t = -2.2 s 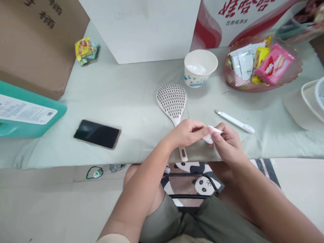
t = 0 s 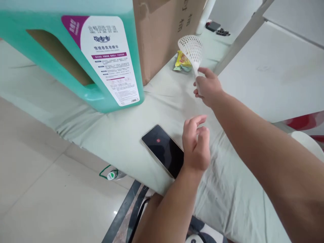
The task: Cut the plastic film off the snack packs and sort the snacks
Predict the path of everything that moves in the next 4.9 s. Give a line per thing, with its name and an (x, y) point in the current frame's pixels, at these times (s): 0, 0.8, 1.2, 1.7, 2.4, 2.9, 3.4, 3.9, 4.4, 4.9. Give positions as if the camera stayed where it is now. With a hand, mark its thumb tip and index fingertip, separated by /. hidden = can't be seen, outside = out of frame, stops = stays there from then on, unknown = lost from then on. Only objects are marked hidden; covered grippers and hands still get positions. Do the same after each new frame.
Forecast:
white slotted strainer spoon: (192, 55) (223, 164) (262, 168) (280, 169) stops
bundle of yellow, green and red snack packs: (183, 61) (209, 131) (217, 135) (212, 122) (240, 170) (245, 174) (240, 189) (238, 192) (242, 169) (239, 165)
white utility knife: (319, 226) (319, 226) (319, 226) (318, 223) outside outside outside (314, 225) outside outside
clear plastic film sheet: hidden hidden hidden (274, 152) (320, 216) outside (309, 234) (304, 237) (310, 210) (308, 208)
left hand: (205, 126)/(207, 118) (220, 136)/(219, 134) (245, 163)/(245, 161) (268, 161)/(261, 145) outside/(318, 197) (322, 232)/(303, 178) (299, 240)/(312, 203) (301, 232)/outside (297, 210)/(310, 209) (295, 206)/(307, 207)
right hand: (195, 82)/(196, 70) (237, 207)/(234, 187) (265, 216)/(260, 195) outside outside outside outside (314, 231)/(311, 217) outside/(322, 225) outside

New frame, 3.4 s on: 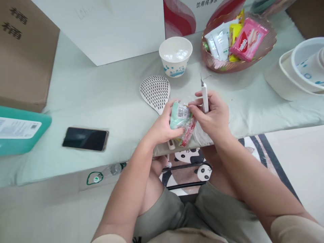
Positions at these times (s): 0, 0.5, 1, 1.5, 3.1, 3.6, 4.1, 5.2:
bundle of yellow, green and red snack packs: (182, 122) (179, 125) (173, 107) (170, 107) (147, 100) (163, 110) (180, 121) (163, 110)
white utility knife: (205, 97) (186, 114) (194, 111) (186, 122) (183, 127) (201, 102) (193, 105) (193, 105)
clear plastic film sheet: (184, 122) (180, 127) (175, 107) (172, 107) (148, 100) (166, 112) (184, 123) (176, 107)
left hand: (183, 130)/(181, 100) (181, 125)/(184, 101) (171, 114)/(173, 107) (168, 112)/(171, 107) (138, 98)/(138, 100) unknown
right hand: (190, 106)/(193, 97) (182, 118)/(180, 111) (191, 109)/(187, 110) (181, 115)/(180, 128) (180, 124)/(179, 135) (202, 106)/(204, 95) (197, 108)/(195, 110) (190, 117)/(189, 117)

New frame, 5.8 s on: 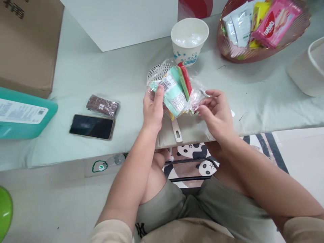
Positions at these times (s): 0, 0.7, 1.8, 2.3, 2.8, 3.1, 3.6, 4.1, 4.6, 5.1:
bundle of yellow, green and red snack packs: (174, 90) (175, 85) (172, 84) (169, 86) (184, 98) (184, 98) (184, 98) (184, 98) (184, 98) (184, 103)
clear plastic film sheet: (190, 93) (195, 90) (197, 88) (192, 91) (198, 101) (203, 102) (206, 110) (200, 112) (193, 116) (197, 118)
left hand: (161, 84)/(164, 84) (182, 99)/(172, 81) (178, 93)/(165, 79) (172, 90)/(159, 77) (189, 112)/(192, 114) (178, 117)/(179, 120) (178, 133)/(187, 122) (179, 129)/(171, 135) (159, 102)/(156, 106) (161, 102)/(166, 99)
right hand: (198, 104)/(205, 93) (206, 100)/(210, 98) (209, 101)/(205, 101) (209, 99)/(206, 98) (210, 101)/(209, 99) (225, 98)/(226, 97) (240, 115)/(229, 104) (216, 128)/(212, 130) (220, 112)/(217, 115) (178, 119)/(183, 95)

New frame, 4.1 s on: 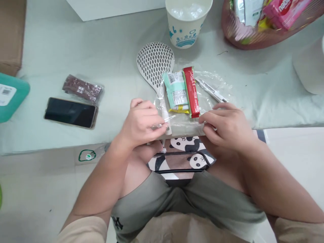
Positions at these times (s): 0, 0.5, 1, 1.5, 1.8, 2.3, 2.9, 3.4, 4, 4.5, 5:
bundle of yellow, green and red snack packs: (182, 92) (182, 92) (175, 92) (203, 86) (245, 74) (257, 17) outside outside outside outside outside
clear plastic film sheet: (192, 105) (184, 108) (189, 111) (178, 113) (184, 111) (189, 106) (194, 105) (193, 103) (195, 102) (186, 101) (171, 113)
left hand: (167, 122)/(159, 128) (146, 89)/(142, 94) (149, 90)/(155, 87) (142, 84)/(147, 81) (141, 85)/(145, 81) (146, 80)/(151, 79) (148, 82)/(153, 80) (145, 82)/(150, 81) (146, 83)/(152, 81) (150, 80)/(152, 81) (138, 79)/(132, 77)
right hand: (208, 123)/(203, 125) (213, 105)/(210, 109) (168, 111)/(175, 84) (206, 94)/(201, 66) (259, 82)/(219, 66) unknown

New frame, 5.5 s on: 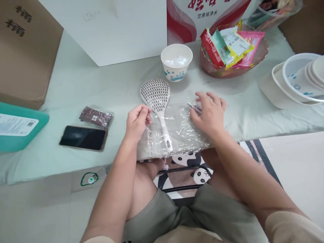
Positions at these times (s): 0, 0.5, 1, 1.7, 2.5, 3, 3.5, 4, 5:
clear plastic film sheet: (177, 132) (178, 130) (178, 133) (178, 136) (204, 123) (201, 113) (193, 115) (189, 118) (173, 134)
left hand: (149, 105)/(149, 112) (141, 100)/(144, 109) (139, 102)/(144, 109) (144, 99)/(144, 113) (126, 101)/(135, 110) (165, 113)/(166, 123) (158, 116)/(160, 124) (151, 112)/(152, 121) (133, 106)/(135, 116)
right hand: (193, 109)/(194, 98) (206, 105)/(202, 106) (201, 110)/(197, 111) (209, 115)/(210, 105) (205, 114)/(206, 119) (217, 103)/(218, 111) (210, 107)/(214, 114) (213, 107)/(220, 114) (204, 130)/(199, 117)

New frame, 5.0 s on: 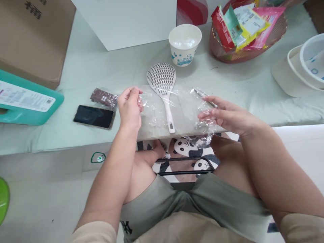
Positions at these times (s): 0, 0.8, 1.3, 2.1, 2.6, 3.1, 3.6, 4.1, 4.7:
clear plastic film sheet: (175, 113) (174, 109) (177, 105) (181, 106) (177, 112) (174, 113) (179, 113) (179, 111) (179, 106)
left hand: (138, 84)/(140, 94) (134, 83)/(134, 95) (147, 99)/(143, 94) (144, 97)/(135, 96) (144, 97)/(136, 98) (140, 100)/(130, 84) (143, 97)/(142, 98) (141, 84)/(136, 92) (155, 101)/(152, 100)
right hand: (206, 110)/(202, 100) (207, 102)/(205, 96) (211, 100)/(212, 89) (219, 96)/(219, 87) (211, 106)/(208, 94) (209, 105)/(208, 91) (217, 97)/(218, 99) (215, 95)/(217, 92) (209, 99)/(211, 98)

